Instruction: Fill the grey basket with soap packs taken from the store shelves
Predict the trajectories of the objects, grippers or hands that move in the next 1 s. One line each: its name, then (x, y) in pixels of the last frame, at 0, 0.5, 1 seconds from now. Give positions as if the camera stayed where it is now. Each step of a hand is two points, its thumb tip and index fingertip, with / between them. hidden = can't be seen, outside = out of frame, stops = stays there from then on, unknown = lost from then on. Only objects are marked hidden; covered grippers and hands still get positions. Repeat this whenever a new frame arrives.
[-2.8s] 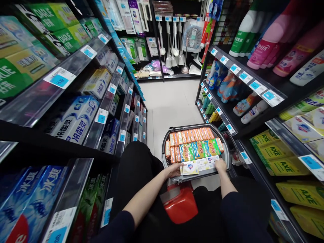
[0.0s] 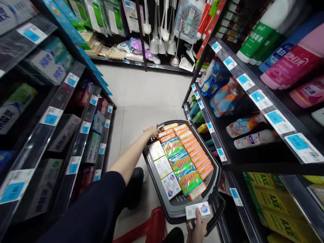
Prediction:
grey shopping basket: (181, 169) (188, 164) (191, 170)
white soap box: (197, 210) (190, 211) outside
left hand: (159, 127)/(156, 126) (157, 153)/(160, 153) (174, 169)/(169, 159)
right hand: (198, 207)/(198, 212) (193, 209)/(192, 213) outside

